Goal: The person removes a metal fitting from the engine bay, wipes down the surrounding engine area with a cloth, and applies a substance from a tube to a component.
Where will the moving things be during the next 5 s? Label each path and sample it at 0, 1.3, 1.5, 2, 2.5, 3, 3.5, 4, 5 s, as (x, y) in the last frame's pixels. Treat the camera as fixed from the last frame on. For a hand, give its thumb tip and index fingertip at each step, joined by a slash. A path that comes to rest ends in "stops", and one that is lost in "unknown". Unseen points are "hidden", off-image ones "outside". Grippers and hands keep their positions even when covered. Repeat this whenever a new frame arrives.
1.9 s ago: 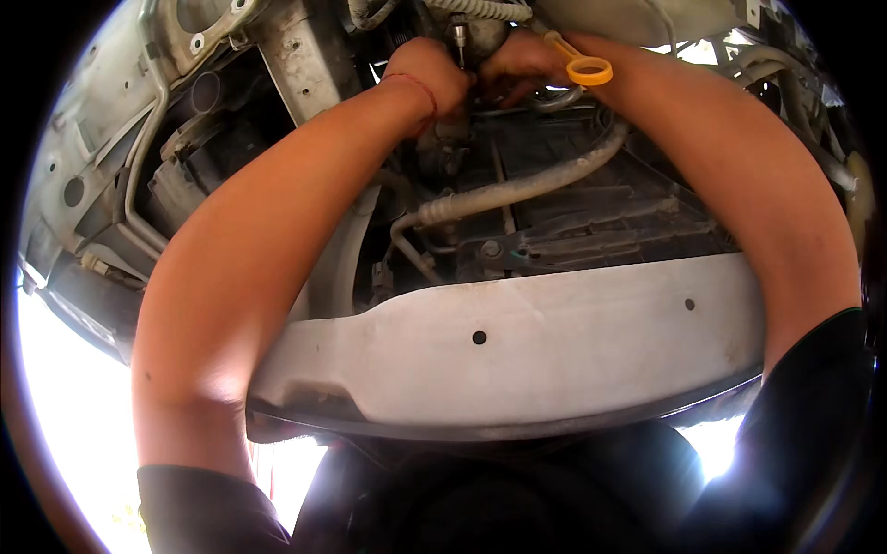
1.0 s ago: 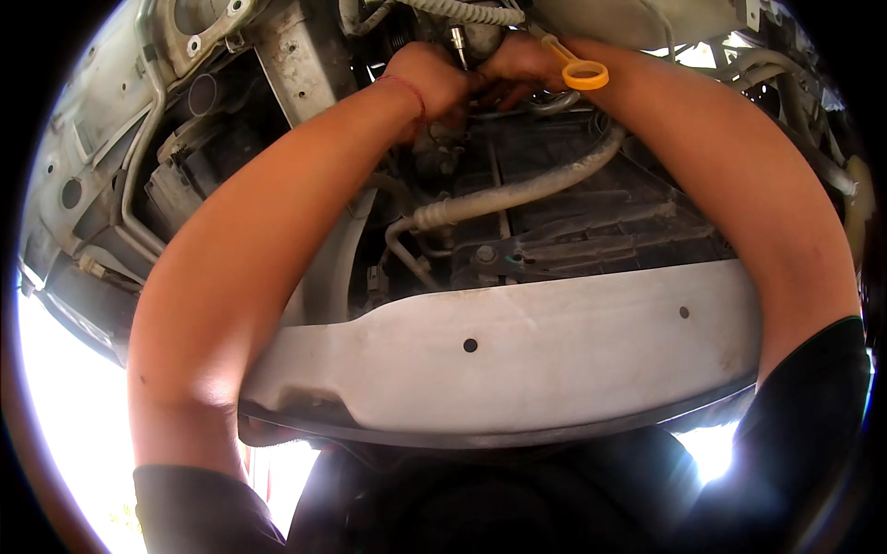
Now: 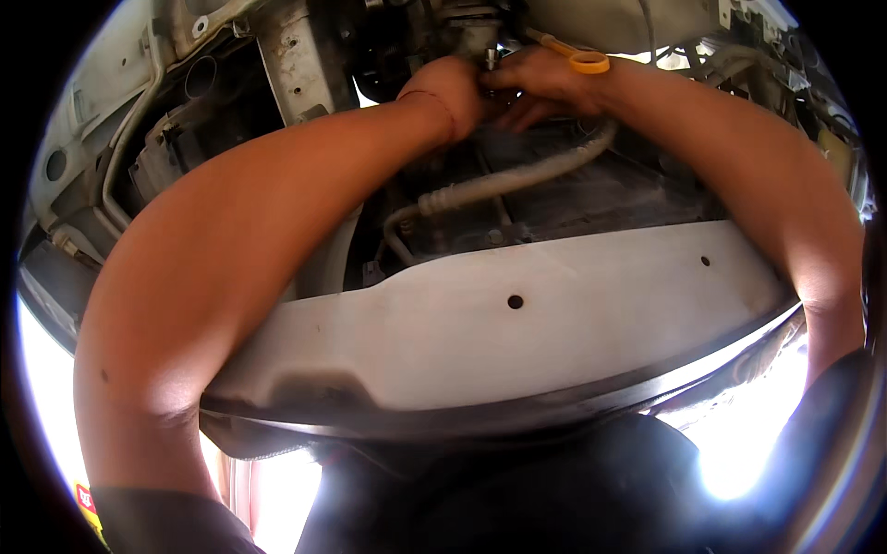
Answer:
left hand: (486, 103)/(467, 99) (498, 72)/(445, 88) (500, 71)/(448, 84) (498, 71)/(444, 80) (486, 73)/(443, 73) (495, 83)/(454, 72) (476, 88)/(450, 67) (478, 84)/(450, 67) (481, 87)/(456, 76)
right hand: (482, 83)/(483, 97) (499, 69)/(488, 64) (520, 72)/(497, 63) (491, 59)/(487, 69) (479, 59)/(478, 61) (487, 67)/(484, 73) stops

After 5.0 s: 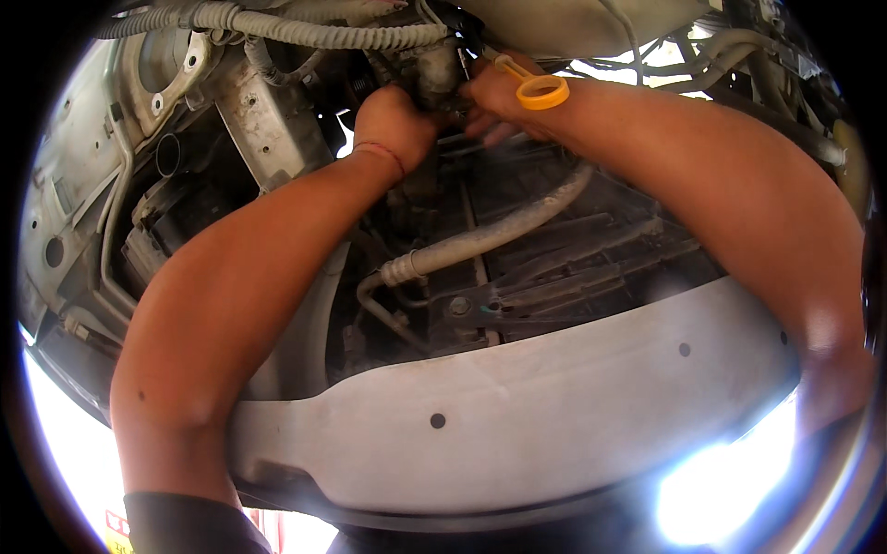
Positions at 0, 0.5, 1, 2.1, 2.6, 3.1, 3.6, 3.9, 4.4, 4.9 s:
right hand: (453, 90)/(458, 96) (454, 92)/(465, 89) (457, 89)/(460, 91) (464, 80)/(466, 86) (458, 83)/(466, 93) (461, 88)/(462, 99) (468, 90)/(464, 80) (491, 101)/(481, 91) (472, 82)/(472, 80) (466, 92)/(468, 85)

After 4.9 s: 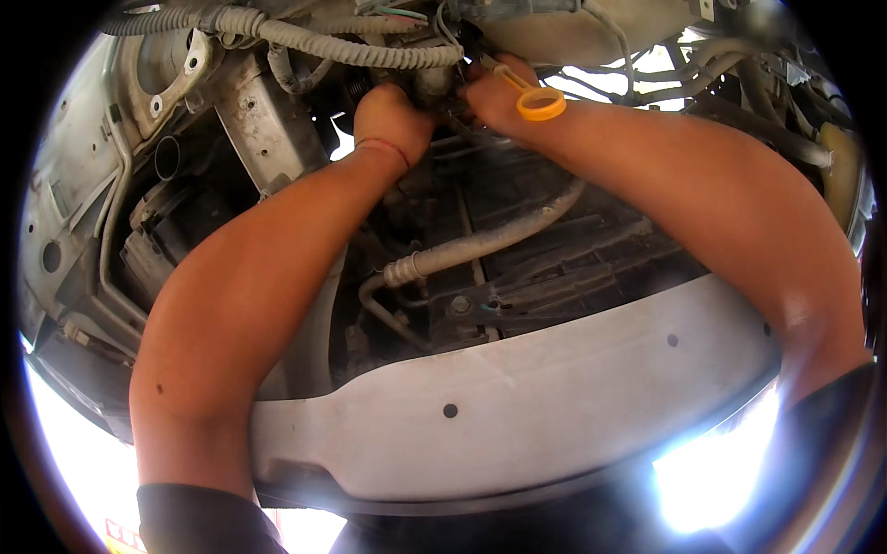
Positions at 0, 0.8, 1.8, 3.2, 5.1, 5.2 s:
right hand: (458, 98)/(460, 90) (455, 97)/(455, 104) (442, 90)/(439, 90) (466, 94)/(456, 103) stops

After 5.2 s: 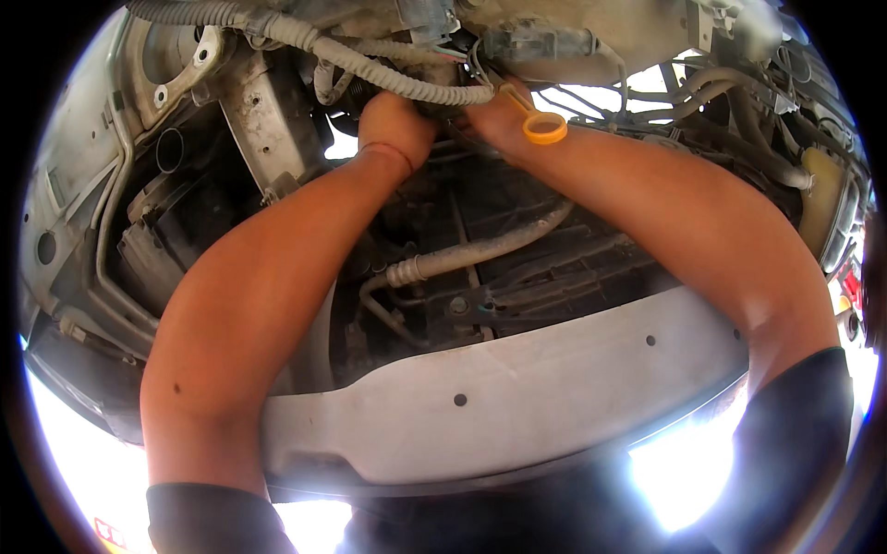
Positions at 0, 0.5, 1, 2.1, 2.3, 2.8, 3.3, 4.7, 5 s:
left hand: (454, 119)/(421, 104) (437, 116)/(424, 102) (426, 116)/(419, 102) (438, 117)/(424, 111) (438, 116)/(424, 110) stops

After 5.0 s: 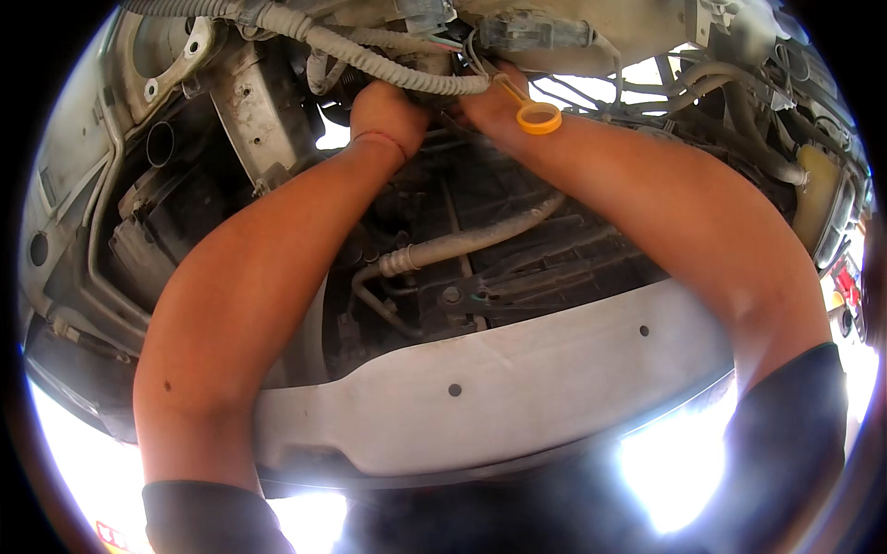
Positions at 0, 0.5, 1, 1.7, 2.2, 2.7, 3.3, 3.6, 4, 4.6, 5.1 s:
chrome socket with extension bar: hidden hidden hidden (448, 115) (441, 106) (412, 87) (402, 79) (395, 73) (371, 59) hidden hidden
left hand: (431, 99)/(413, 88) (418, 104)/(401, 96) (429, 101)/(412, 92) (422, 105)/(400, 97) (424, 124)/(396, 119) (415, 98)/(413, 106) (414, 106)/(393, 105) (406, 100)/(391, 103) (391, 91)/(378, 90) (379, 102)/(365, 87) (379, 104)/(371, 86)
right hand: (455, 91)/(450, 91) (443, 91)/(441, 100) (455, 94)/(449, 92) (450, 126)/(447, 125) (438, 130)/(446, 128) (419, 119)/(416, 115) (467, 196)/(470, 173) (640, 374)/(645, 303) (596, 490)/(600, 469) (577, 462)/(582, 443) (671, 391)/(699, 385)

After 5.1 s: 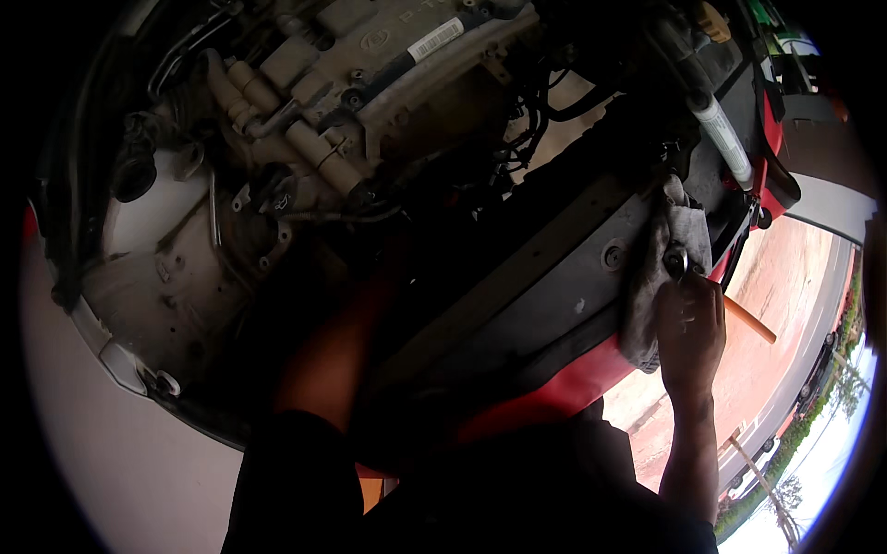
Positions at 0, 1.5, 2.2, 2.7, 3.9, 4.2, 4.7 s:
chrome socket with extension bar: hidden (406, 218) (437, 240) (437, 306) (418, 261) (443, 262) (448, 231)
ratchet wrench with dark green handle: (682, 281) (683, 276) (722, 323) (532, 360) (494, 293) (471, 301) (496, 252)
left hand: (414, 242)/(405, 233) (421, 239)/(417, 239) (445, 248)/(443, 227) (446, 317)/(425, 247) (425, 261)/(410, 229) (434, 258)/(433, 236) (462, 233)/(444, 209)
right hand: (672, 301)/(688, 278) (679, 297)/(688, 271) (697, 323)/(719, 285) (531, 355)/(541, 344) (534, 299)/(519, 274) (497, 305)/(482, 284) (523, 250)/(516, 237)

